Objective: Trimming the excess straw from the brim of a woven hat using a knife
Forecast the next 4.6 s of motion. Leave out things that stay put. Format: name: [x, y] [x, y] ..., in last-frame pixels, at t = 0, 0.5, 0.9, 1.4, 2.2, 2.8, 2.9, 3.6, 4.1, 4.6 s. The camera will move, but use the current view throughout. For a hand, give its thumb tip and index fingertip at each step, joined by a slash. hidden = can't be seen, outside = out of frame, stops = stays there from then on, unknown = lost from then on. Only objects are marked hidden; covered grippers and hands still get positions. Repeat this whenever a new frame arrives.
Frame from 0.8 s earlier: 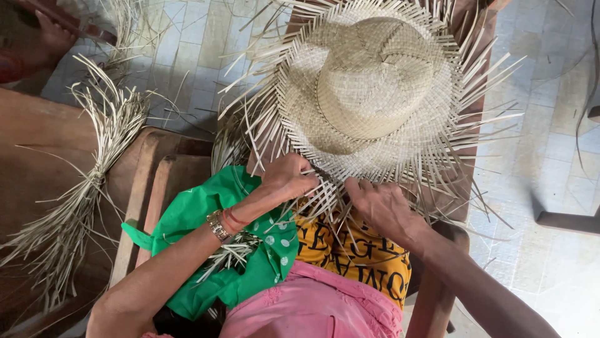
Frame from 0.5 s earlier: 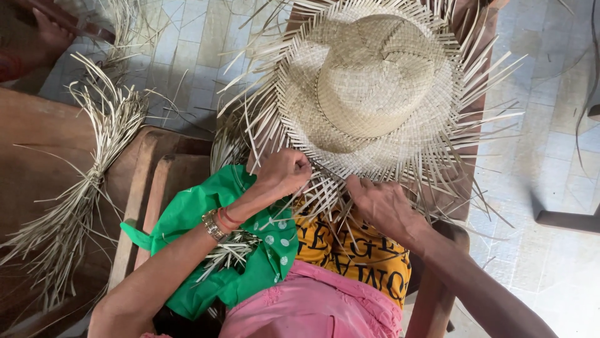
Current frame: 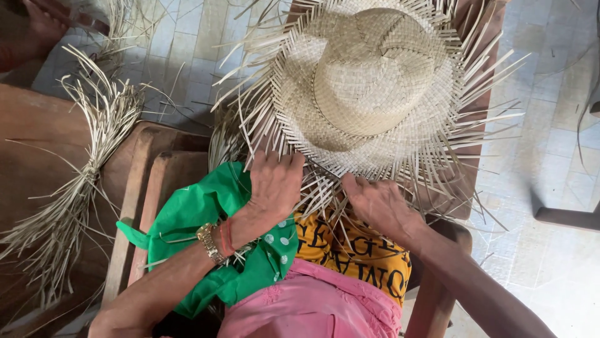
left hand: [293, 169]/[295, 168] [284, 169]/[288, 166] [283, 161]/[287, 159] [290, 168]/[291, 163] [307, 175]/[292, 180] [309, 160]/[307, 170] [306, 158]/[306, 167] [305, 165]/[303, 164] [302, 165]/[300, 171] [298, 165]/[298, 175]

